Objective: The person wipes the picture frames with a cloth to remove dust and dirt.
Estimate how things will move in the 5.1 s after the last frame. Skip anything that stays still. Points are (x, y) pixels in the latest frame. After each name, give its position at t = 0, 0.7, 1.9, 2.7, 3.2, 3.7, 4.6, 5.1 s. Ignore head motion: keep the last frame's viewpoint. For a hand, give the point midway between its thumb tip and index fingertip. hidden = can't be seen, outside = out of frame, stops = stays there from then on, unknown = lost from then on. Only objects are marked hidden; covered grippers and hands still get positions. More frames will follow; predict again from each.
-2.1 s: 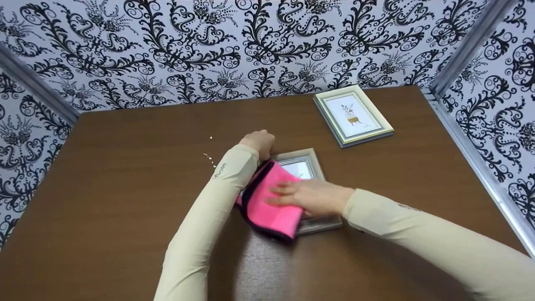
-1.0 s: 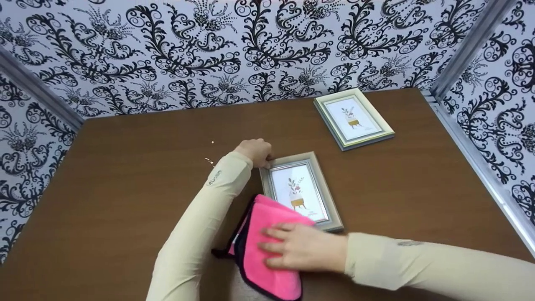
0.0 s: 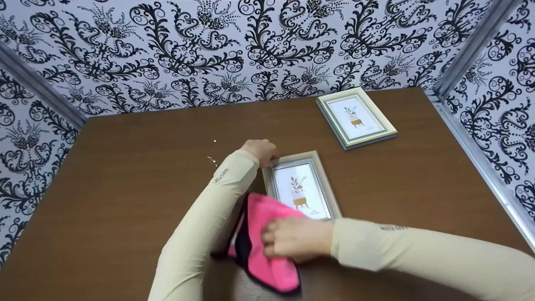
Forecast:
pink cloth with black trim: (267, 242) (262, 202) (279, 200) (272, 182) (266, 163) (273, 184) (279, 166) (269, 165)
left hand: (272, 168) (272, 167) (254, 186) (283, 243) (281, 244) (283, 243) (280, 240) (280, 239)
right hand: (278, 254) (265, 210) (287, 208) (280, 197) (268, 170) (276, 197) (280, 178) (270, 178)

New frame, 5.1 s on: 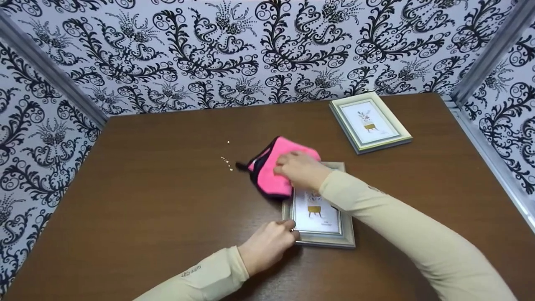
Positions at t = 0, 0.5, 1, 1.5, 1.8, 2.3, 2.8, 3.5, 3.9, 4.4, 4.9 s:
pink cloth with black trim: (281, 166) (283, 164) (280, 165) (302, 146) (337, 139) (388, 137) (403, 141) (422, 114) (435, 112) (426, 115) (413, 120)
silver-beige picture frame: (317, 204) (316, 204) (317, 202) (317, 196) (314, 186) (273, 154) (236, 137) stops
cream-gold picture frame: (369, 122) (369, 122) (369, 122) (369, 122) (369, 122) (369, 122) (369, 122) (369, 122) (369, 122) (366, 124) (351, 141)
left hand: (289, 240) (289, 240) (290, 240) (291, 235) (290, 220) (255, 186) (220, 167) (293, 155) (355, 150) (360, 156) (342, 168)
right hand: (281, 180) (282, 177) (281, 176) (309, 151) (346, 135) (400, 131) (421, 137) (442, 113) (455, 102) (448, 106) (431, 111)

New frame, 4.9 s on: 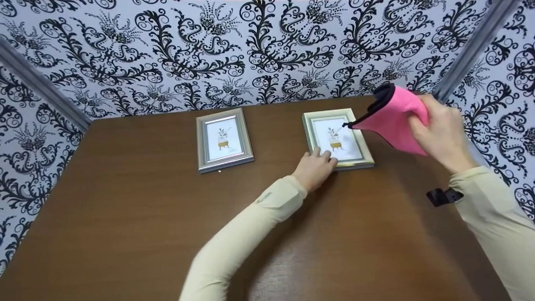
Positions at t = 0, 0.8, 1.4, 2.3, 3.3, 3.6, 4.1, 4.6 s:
pink cloth with black trim: (395, 119) (367, 122) (333, 134) (302, 136) (292, 138) (312, 134) (334, 137) (291, 145)
cream-gold picture frame: (337, 140) (319, 176) stops
left hand: (329, 167) (309, 209) (300, 201) (298, 209) stops
right hand: (412, 109) (382, 114) (328, 141) (297, 142) (287, 147) (309, 142) (325, 144) (286, 155)

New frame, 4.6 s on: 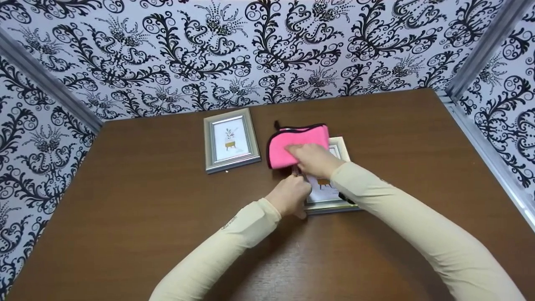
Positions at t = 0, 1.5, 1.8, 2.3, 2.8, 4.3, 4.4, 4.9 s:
pink cloth with black trim: (298, 145) (314, 148) (340, 144) (342, 160) (350, 182) (352, 184) (352, 183) (342, 152)
right hand: (293, 155) (314, 158) (341, 153) (350, 171) (364, 194) (368, 197) (368, 196) (351, 164)

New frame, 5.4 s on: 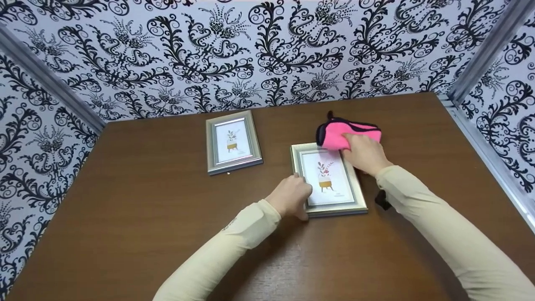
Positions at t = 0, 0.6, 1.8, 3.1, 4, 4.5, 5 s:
pink cloth with black trim: (349, 136) (360, 165) (355, 146) (361, 163) (331, 152) (312, 154) (346, 152)
right hand: (345, 143) (354, 173) (348, 147) (354, 166) (319, 166) (313, 169) (343, 168)

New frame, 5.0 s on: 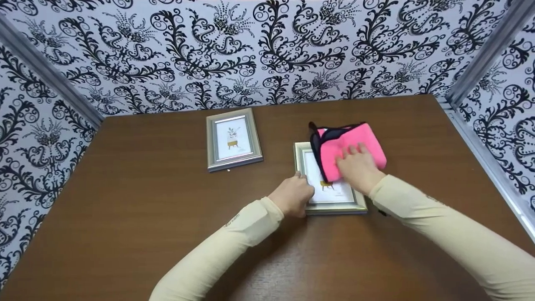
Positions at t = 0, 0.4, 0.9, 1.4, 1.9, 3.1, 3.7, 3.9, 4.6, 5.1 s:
pink cloth with black trim: (347, 151) (328, 156) (315, 162) (349, 165) (328, 168) (355, 181) (338, 186) (323, 198) (328, 190) (356, 192)
left hand: (304, 207) (307, 209) (308, 211) (313, 210) (309, 211) (295, 152) (300, 154) (301, 155) stops
right hand: (343, 167) (320, 173) (319, 183) (347, 186) (325, 185) (352, 199) (337, 204) (331, 214) (339, 206) (353, 210)

